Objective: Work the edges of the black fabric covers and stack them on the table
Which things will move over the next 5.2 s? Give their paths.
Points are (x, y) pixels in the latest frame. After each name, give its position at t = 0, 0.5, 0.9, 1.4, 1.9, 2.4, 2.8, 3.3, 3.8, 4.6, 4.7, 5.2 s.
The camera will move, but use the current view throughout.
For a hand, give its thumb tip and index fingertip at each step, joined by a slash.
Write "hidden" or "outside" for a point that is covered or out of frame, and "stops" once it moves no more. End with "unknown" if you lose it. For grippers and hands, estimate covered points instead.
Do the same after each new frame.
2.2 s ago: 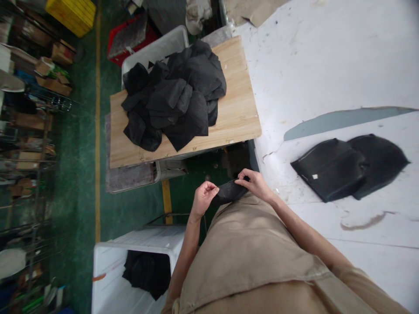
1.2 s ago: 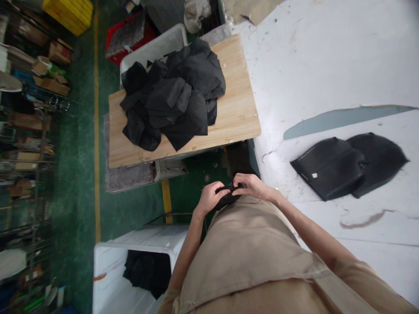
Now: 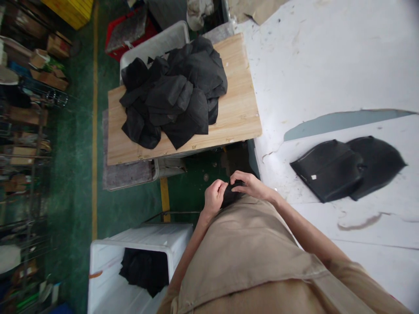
left hand: (226, 184)/(227, 190) (228, 182)/(228, 187) (231, 183)/(228, 187) (232, 185)/(230, 189) (233, 186)/(231, 190) (234, 187)/(232, 192) (233, 187)/(231, 192) (232, 187)/(231, 192) (232, 188)/(231, 192) (234, 188)/(234, 192) (234, 188)/(233, 193) (237, 192)/(236, 192)
right hand: (231, 189)/(231, 187) (232, 186)/(232, 188) (231, 186)/(231, 190) (234, 184)/(233, 180) (233, 185)/(232, 181) (233, 186)/(231, 182) (234, 186)/(231, 181) (235, 187)/(230, 181) (235, 185)/(231, 181) (238, 196)/(237, 190) (237, 196)/(239, 191) (237, 187)/(239, 188)

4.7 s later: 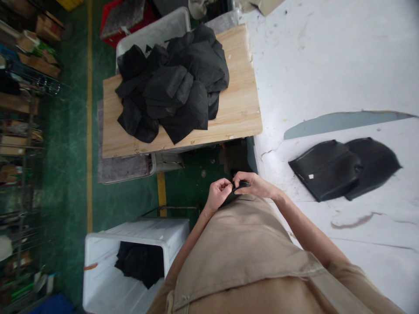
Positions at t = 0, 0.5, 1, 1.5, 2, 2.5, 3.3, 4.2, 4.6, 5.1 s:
black fabric cover: (234, 192) (233, 190) (233, 192) (234, 193) (231, 195) (228, 193) (226, 190) (226, 189) (231, 184) (230, 183)
left hand: (232, 185)/(232, 190) (236, 189)/(234, 189) (234, 187)/(230, 193) (233, 187)/(229, 195) (230, 186)/(225, 195) (226, 184)/(223, 192) (217, 181)/(214, 190) (219, 181)/(216, 189) (214, 180)/(210, 187) (213, 179)/(212, 187)
right hand: (235, 193)/(237, 188) (236, 184)/(238, 185) (234, 182)/(237, 183) (233, 183)/(236, 185) (233, 185)/(238, 185) (232, 184)/(237, 186) (233, 186)/(236, 184) (232, 176)/(237, 174) (249, 161)/(252, 168) (247, 160)/(250, 167)

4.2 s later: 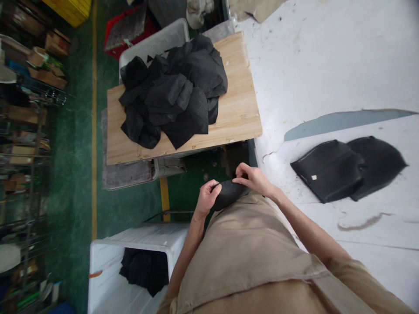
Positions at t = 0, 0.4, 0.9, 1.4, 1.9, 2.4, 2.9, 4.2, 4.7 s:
left hand: (221, 185)/(218, 193) (216, 184)/(212, 191) (215, 183)/(214, 191) (215, 183)/(214, 191) (216, 186)/(217, 192) (217, 186)/(216, 193) (213, 184)/(211, 191) (209, 183)/(203, 192) (207, 185)/(208, 190)
right hand: (233, 180)/(239, 177) (250, 164)/(254, 171) (248, 163)/(252, 170) (234, 182)/(236, 178) (232, 189)/(236, 185) (240, 184)/(245, 185) (242, 186)/(249, 185) (251, 177)/(251, 173) (250, 169)/(255, 179)

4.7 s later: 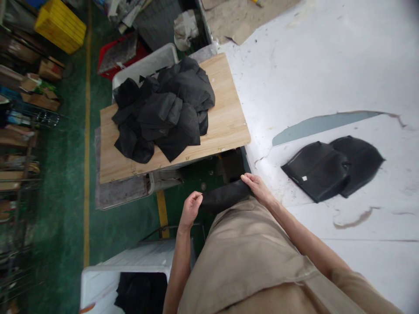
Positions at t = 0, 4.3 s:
left hand: (202, 196)/(203, 200) (244, 197)/(244, 199)
right hand: (241, 176)/(247, 185) (219, 169)/(214, 170)

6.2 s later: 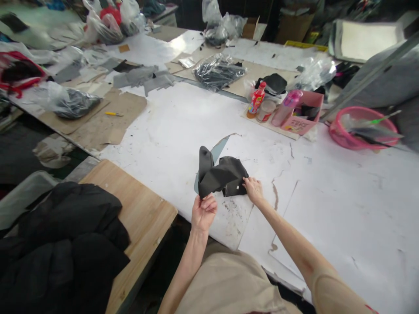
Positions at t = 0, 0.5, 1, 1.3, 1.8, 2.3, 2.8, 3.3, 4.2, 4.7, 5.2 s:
black cover with white tag: (213, 177) (221, 190) (230, 220) (232, 222) (235, 234) (228, 224) (229, 236) (242, 244) (246, 239) (278, 252) (300, 257)
left hand: (202, 192)/(201, 201) (210, 207)/(207, 218) (223, 231)/(221, 248) (224, 236)/(220, 242) (205, 210)/(207, 210) (217, 199)/(218, 195) (217, 198)/(218, 195) (218, 204)/(216, 197) (227, 227)/(226, 232) (225, 234)/(221, 234) (227, 247)/(235, 234)
right hand: (244, 185)/(243, 179) (242, 186)/(240, 182) (230, 189)/(229, 186) (218, 197)/(217, 191) (232, 241)/(228, 233) (221, 207)/(221, 204) (234, 223)/(231, 227) (247, 227)/(243, 228) (263, 243)/(247, 237) (306, 251)/(300, 249) (331, 235)/(330, 217)

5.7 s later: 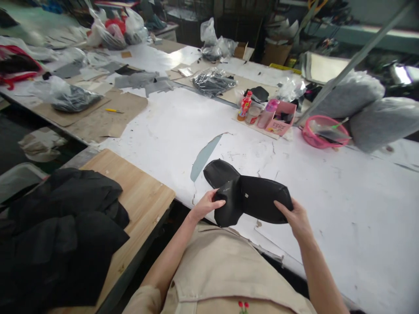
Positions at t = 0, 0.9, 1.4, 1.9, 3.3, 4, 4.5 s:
black cover with white tag: (252, 200) (228, 201) (224, 194) (226, 196) (239, 202) (238, 199) (241, 199)
left hand: (226, 202)/(228, 196) (212, 175)/(217, 179) (208, 176)/(211, 177) (208, 177)/(211, 177) (215, 183)/(216, 184) (216, 182)/(216, 184) (214, 180)/(213, 189)
right hand: (274, 201)/(275, 194) (247, 196)/(242, 191) (242, 192)/(253, 185) (250, 194)/(250, 194) (269, 193)/(270, 201) stops

